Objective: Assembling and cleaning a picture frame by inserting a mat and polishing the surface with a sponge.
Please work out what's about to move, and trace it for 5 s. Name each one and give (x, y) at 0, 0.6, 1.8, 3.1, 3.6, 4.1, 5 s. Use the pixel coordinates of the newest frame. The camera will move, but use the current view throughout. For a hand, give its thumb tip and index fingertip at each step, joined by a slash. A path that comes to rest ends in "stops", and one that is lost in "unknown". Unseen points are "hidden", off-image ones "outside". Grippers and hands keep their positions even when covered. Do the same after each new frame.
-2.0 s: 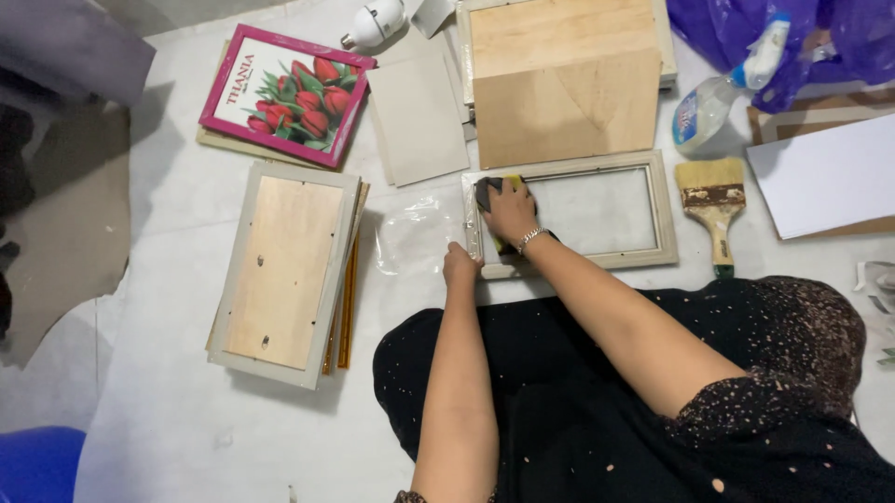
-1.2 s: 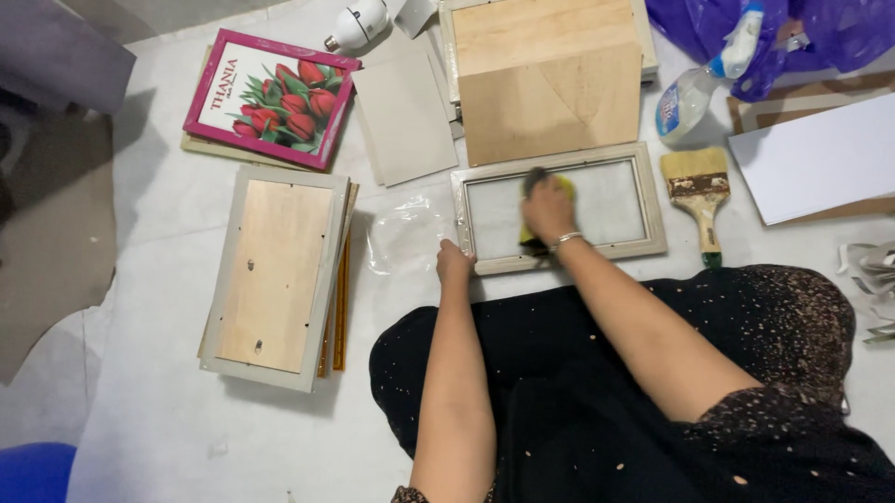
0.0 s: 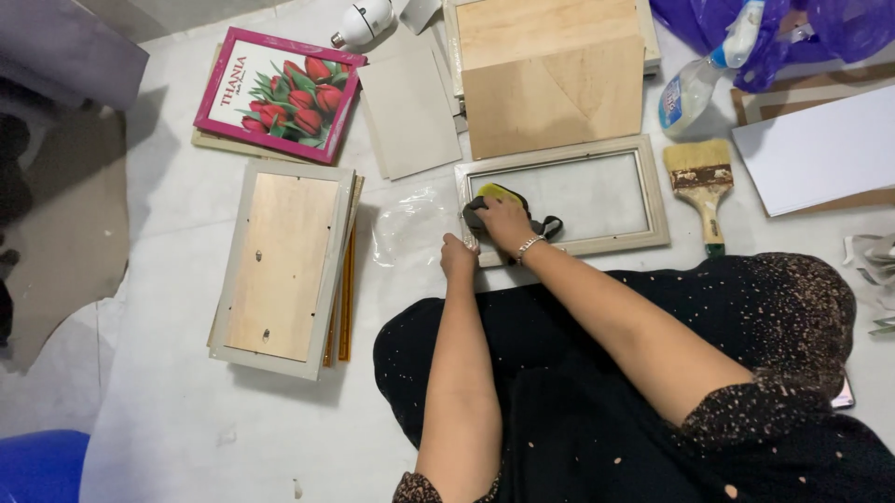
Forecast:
yellow and dark grey cleaning cloth: (502, 214) (623, 194) (497, 211) (496, 208) (506, 221) (503, 204) (552, 221)
right hand: (488, 220)/(480, 215) (619, 194)/(604, 190) (496, 217)/(483, 221) (498, 217)/(485, 221) (501, 229)/(489, 233) (498, 213)/(480, 210) (555, 240)/(537, 228)

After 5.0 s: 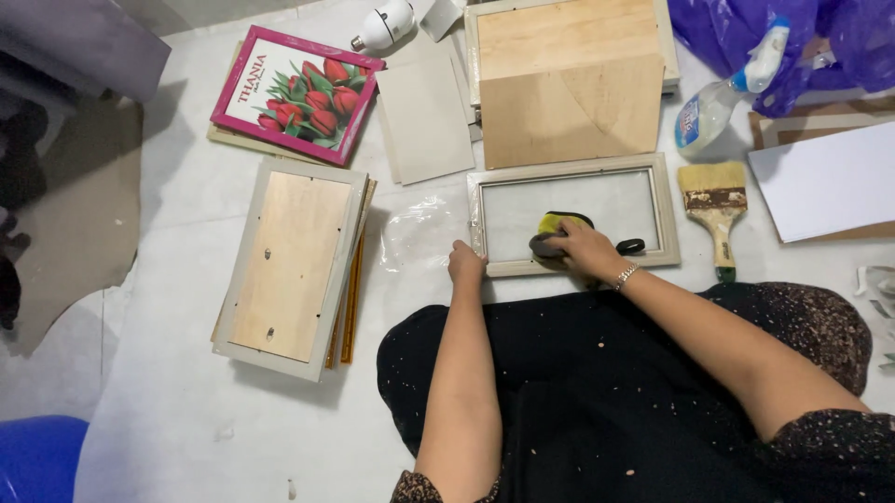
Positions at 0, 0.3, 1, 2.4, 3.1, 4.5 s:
yellow and dark grey cleaning cloth: (565, 239) (577, 183) (600, 180) (608, 229) (599, 191) (630, 250)
left hand: (486, 259)/(464, 252) (486, 258)/(463, 252) (487, 258)/(464, 252) (502, 275)/(476, 250) (523, 267)/(475, 234) (523, 275)/(475, 237)
right hand: (566, 259)/(549, 245) (569, 197)/(556, 178) (593, 190)/(579, 173) (599, 239)/(583, 233) (592, 191)/(579, 183) (631, 246)/(617, 227)

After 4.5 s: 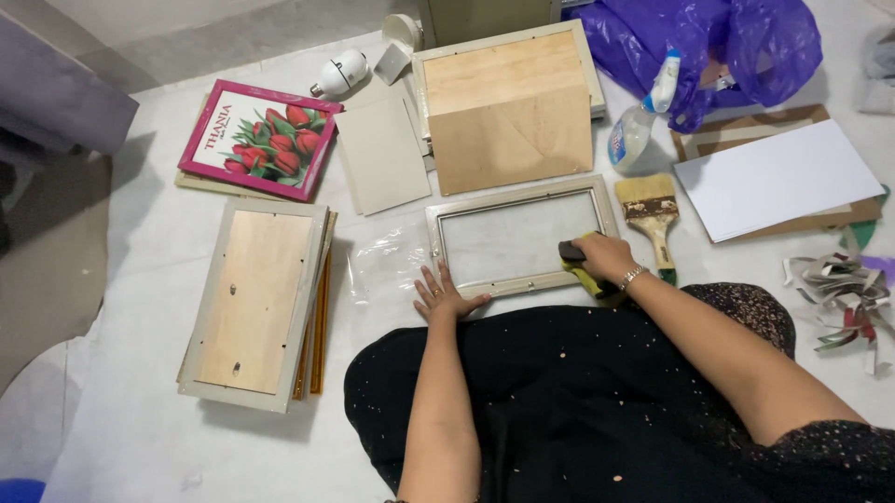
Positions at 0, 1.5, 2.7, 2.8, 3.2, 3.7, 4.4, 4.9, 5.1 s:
yellow and dark grey cleaning cloth: (587, 265) (581, 238) (577, 245) (582, 255) (576, 237) (589, 267) (538, 261) (544, 255) (618, 247)
right hand: (587, 261)/(573, 245) (576, 212)/(588, 211) (573, 216)/(583, 209) (580, 231)/(588, 225) (580, 206)/(586, 207) (588, 237)/(593, 240) (509, 260)/(506, 260) (525, 257)/(522, 264) (606, 249)/(595, 253)

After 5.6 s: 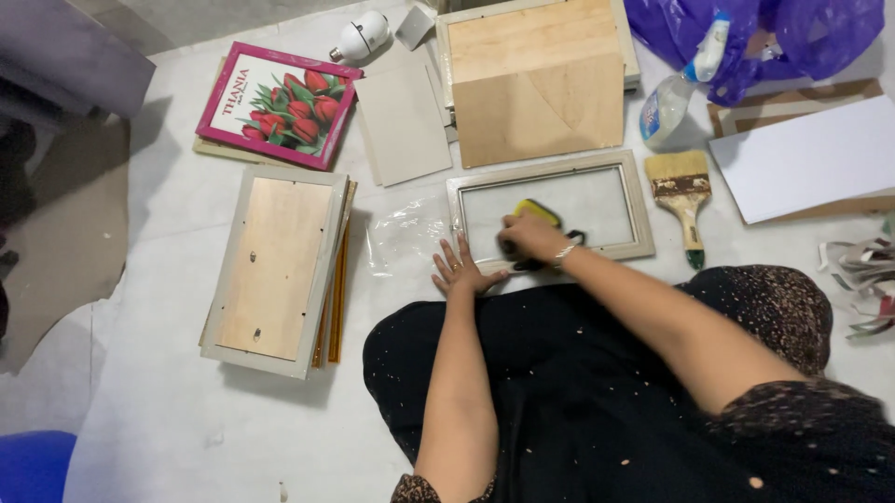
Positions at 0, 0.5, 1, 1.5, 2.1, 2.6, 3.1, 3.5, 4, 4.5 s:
yellow and dark grey cleaning cloth: (533, 233) (576, 232) (542, 230) (493, 201) (499, 229) (512, 209) (610, 217) (585, 215) (490, 230) (615, 227)
right hand: (512, 238)/(506, 243) (561, 221)/(549, 222) (530, 225)/(519, 221) (477, 200)/(470, 196) (485, 234)/(474, 222) (497, 201)/(488, 190) (609, 186)/(621, 179) (565, 198)/(591, 175) (464, 235)/(467, 207) (610, 205)/(612, 186)

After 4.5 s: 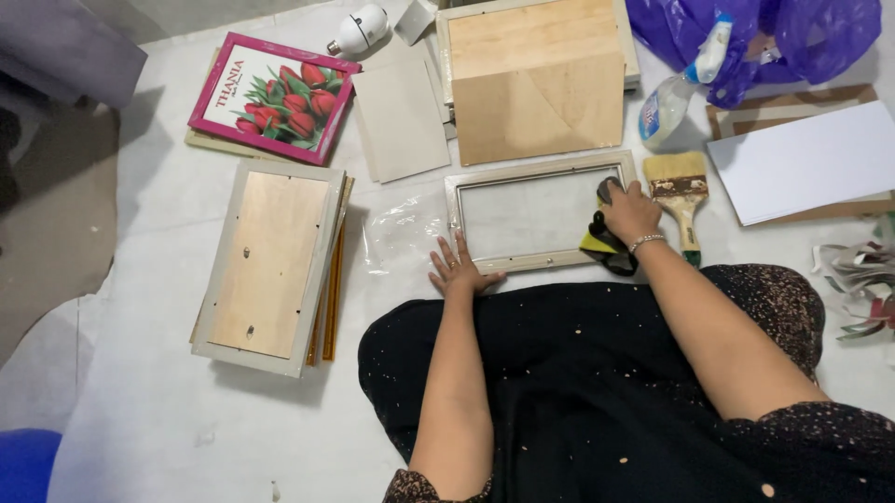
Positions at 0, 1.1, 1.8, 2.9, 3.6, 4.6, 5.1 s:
yellow and dark grey cleaning cloth: (613, 228) (574, 222) (523, 220) (540, 225) (555, 223) (502, 230) (491, 194)
right hand: (607, 205)/(609, 186) (552, 208)/(553, 203) (501, 221)/(494, 222) (524, 236)/(514, 234) (541, 231)/(540, 238) (485, 247)/(489, 255) (471, 195)/(464, 194)

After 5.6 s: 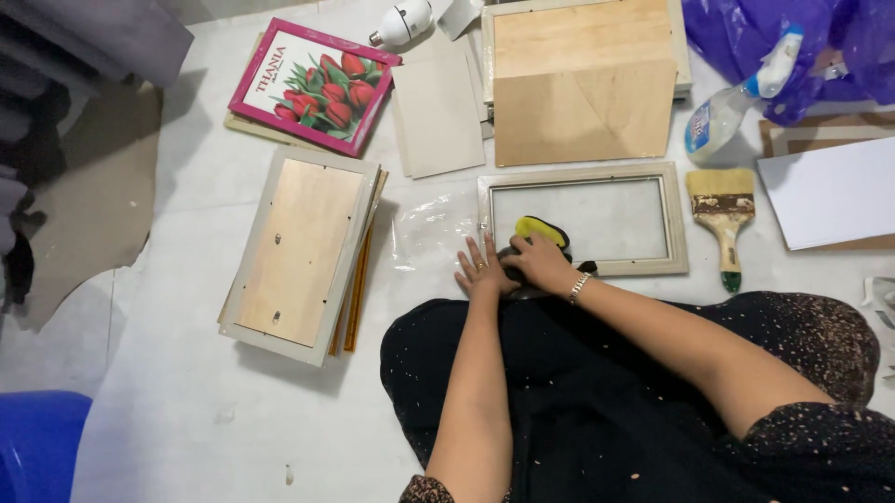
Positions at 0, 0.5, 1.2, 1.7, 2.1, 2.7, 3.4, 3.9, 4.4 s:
yellow and dark grey cleaning cloth: (537, 250) (532, 196) (563, 217) (578, 231) (608, 251) (602, 248) (593, 206) (606, 230) (629, 232)
right hand: (516, 262)/(510, 262) (513, 194)/(502, 191) (550, 218)/(533, 210) (565, 232)/(550, 222) (593, 257)/(578, 246) (586, 255)/(574, 245) (577, 191)/(572, 180) (588, 228)/(583, 215) (616, 226)/(602, 218)

